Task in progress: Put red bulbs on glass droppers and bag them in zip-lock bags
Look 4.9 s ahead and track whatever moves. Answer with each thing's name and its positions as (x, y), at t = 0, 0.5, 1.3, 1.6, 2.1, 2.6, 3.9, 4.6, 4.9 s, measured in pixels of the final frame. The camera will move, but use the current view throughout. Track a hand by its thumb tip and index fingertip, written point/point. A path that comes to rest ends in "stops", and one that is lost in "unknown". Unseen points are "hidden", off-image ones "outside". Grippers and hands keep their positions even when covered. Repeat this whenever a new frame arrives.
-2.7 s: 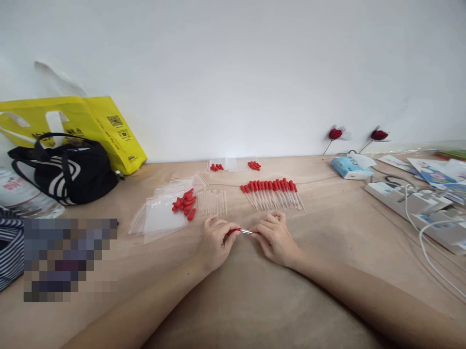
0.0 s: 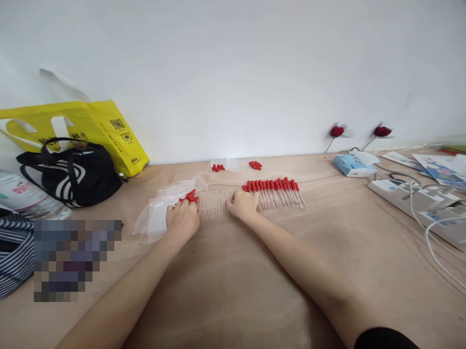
red rubber bulb: hidden hidden (241, 229) (240, 229) (237, 227) (240, 234) (243, 189) stops
glass dropper tube: hidden hidden (259, 219) (256, 228) (253, 230) (253, 234) (248, 198) hidden hidden
left hand: (197, 211)/(193, 213) (192, 213)/(193, 214) (238, 230)/(241, 228) (239, 229)/(242, 230) (241, 229)/(243, 228) (244, 234)/(245, 237) (223, 214)/(219, 203) (216, 208)/(213, 200) (193, 194)/(193, 190)
right hand: (231, 200)/(234, 202) (226, 199)/(233, 202) (267, 221)/(263, 220) (263, 230)/(255, 229) (259, 236)/(252, 235) (263, 234)/(253, 235) (249, 199)/(248, 197) (243, 196)/(243, 195) (231, 200)/(233, 202)

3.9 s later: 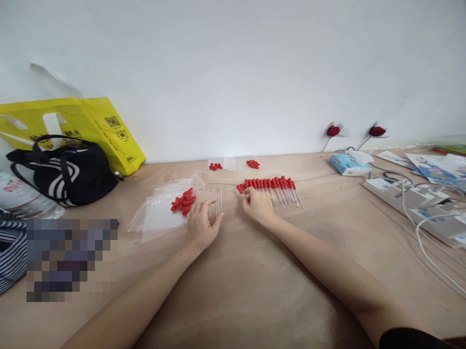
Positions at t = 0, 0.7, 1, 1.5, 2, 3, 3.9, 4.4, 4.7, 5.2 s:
glass dropper tube: hidden hidden hidden hidden hidden (238, 215) (254, 231) (251, 230) (248, 231) (248, 232)
clear zip-lock bag: (164, 214) (164, 214) (160, 212) (168, 212) (186, 222) (187, 226) (188, 233) stops
pile of red rubber bulbs: (184, 202) (184, 202) (187, 202) (195, 201) (214, 210) (216, 212) (211, 213) stops
left hand: (220, 213)/(216, 201) (213, 206)/(211, 199) (190, 193)/(190, 189) (204, 198)/(205, 195) (226, 208)/(224, 205) (229, 216)/(223, 217) (240, 235)/(242, 234) (239, 231)/(239, 231) (239, 230)/(239, 233) (240, 232)/(242, 235)
right hand: (247, 198)/(245, 195) (240, 195)/(241, 194) (228, 199)/(230, 201) (221, 203)/(225, 205) (238, 211)/(242, 213) (242, 224)/(246, 225) (262, 234)/(257, 234) (259, 235)/(255, 234) (255, 236)/(252, 239) (253, 231)/(249, 234)

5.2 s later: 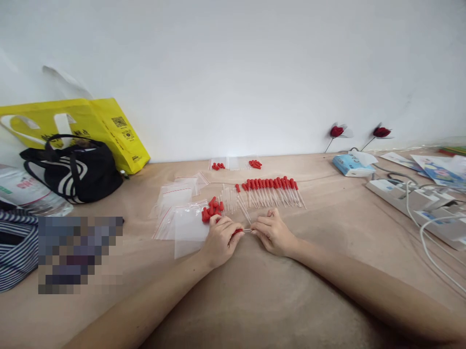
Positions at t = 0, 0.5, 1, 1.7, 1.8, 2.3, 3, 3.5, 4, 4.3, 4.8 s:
red rubber bulb: (238, 231) (239, 229) (247, 187) (242, 188) hidden hidden hidden hidden hidden hidden hidden
glass dropper tube: (250, 231) (249, 229) (253, 194) hidden hidden hidden hidden hidden hidden hidden hidden
glass dropper tube: hidden hidden hidden hidden hidden (241, 204) (253, 208) (262, 228) (255, 227) (252, 228) (250, 231)
left hand: (243, 231)/(244, 234) (242, 229)/(244, 232) (225, 217)/(223, 205) (222, 217)/(218, 206) (220, 216)/(217, 206) (223, 218)/(214, 215) (225, 205)/(220, 210) (234, 236)/(233, 234) (239, 231)/(241, 232) stops
right hand: (255, 230)/(251, 233) (251, 231)/(250, 232) (253, 195)/(252, 190) (244, 196)/(245, 198) (242, 202)/(247, 205) (243, 209)/(249, 212) (258, 214)/(263, 219) (271, 231)/(270, 231) (260, 226)/(262, 229) (258, 230)/(260, 232) (256, 234)/(255, 237)

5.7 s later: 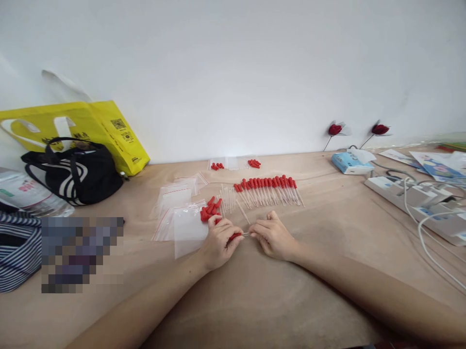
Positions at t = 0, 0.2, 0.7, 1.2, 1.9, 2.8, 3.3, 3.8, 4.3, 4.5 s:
red rubber bulb: (237, 235) (237, 236) (234, 226) (246, 185) hidden hidden hidden hidden hidden hidden
glass dropper tube: (248, 235) (248, 236) (246, 229) (252, 192) hidden hidden hidden hidden hidden hidden
glass dropper tube: (243, 212) (243, 212) (243, 212) (243, 212) (240, 208) (262, 223) (255, 228) (247, 230) (251, 235) (250, 236)
left hand: (242, 236)/(243, 238) (243, 237)/(244, 239) (237, 229)/(240, 218) (229, 228)/(230, 215) (222, 222)/(214, 218) (236, 236)/(239, 227) (242, 231)/(244, 230) (239, 227)/(242, 229) (243, 235)/(244, 239) (244, 236)/(245, 240)
right hand: (254, 233)/(251, 237) (253, 234)/(249, 239) (249, 231)/(249, 233) (252, 189)/(254, 187) (239, 210)/(245, 211) (267, 226)/(259, 223) (260, 232)/(257, 233) (255, 236)/(250, 235) stops

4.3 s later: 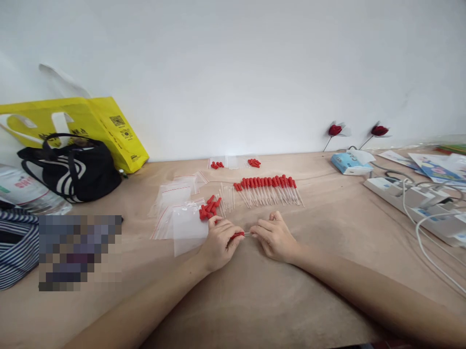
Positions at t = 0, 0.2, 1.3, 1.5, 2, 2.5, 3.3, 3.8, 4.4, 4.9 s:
red rubber bulb: (238, 234) (238, 235) (241, 181) (240, 182) hidden hidden hidden hidden hidden hidden
red rubber bulb: hidden hidden hidden hidden hidden (227, 209) (233, 228) (231, 226) (234, 234) (234, 232)
glass dropper tube: hidden hidden hidden hidden hidden (239, 192) (250, 227) (247, 228) (249, 234) (246, 233)
left hand: (242, 234)/(243, 238) (243, 235)/(244, 239) (221, 220)/(215, 213) (219, 217)/(213, 212) (220, 204)/(214, 203) (226, 212)/(225, 211) (237, 230)/(239, 232) (235, 227)/(237, 228) (240, 236)/(240, 239) (238, 233)/(239, 234)
right hand: (256, 233)/(251, 236) (255, 234)/(250, 237) (243, 189)/(243, 188) (242, 190)/(242, 190) (235, 195)/(237, 196) (244, 194)/(245, 194) (259, 231)/(252, 231) (255, 235)/(249, 234) (257, 234)/(250, 237) (250, 236)/(249, 237)

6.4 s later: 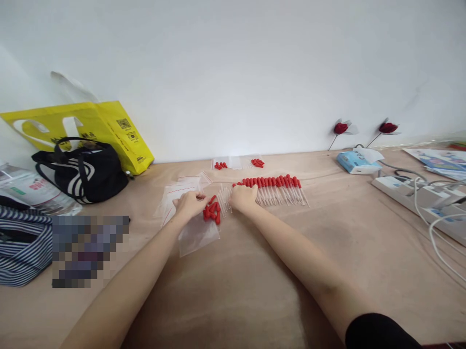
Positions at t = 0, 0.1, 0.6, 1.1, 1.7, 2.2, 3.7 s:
red rubber bulb: (200, 197) (204, 197) (225, 201) (241, 228) (238, 227) (239, 234) (242, 234)
glass dropper tube: hidden hidden (252, 200) (257, 226) (252, 229) (252, 233) (252, 233)
left hand: (209, 197)/(206, 200) (213, 197)/(209, 202) (223, 205)/(224, 207) (240, 230)/(245, 229) (242, 228)/(244, 229) (243, 233)/(245, 237) (246, 234)/(247, 236)
right hand: (235, 197)/(235, 197) (234, 197)/(234, 198) (256, 204)/(253, 204) (266, 229)/(259, 229) (261, 237)/(253, 234) (266, 234)/(255, 235) (255, 235)/(251, 238)

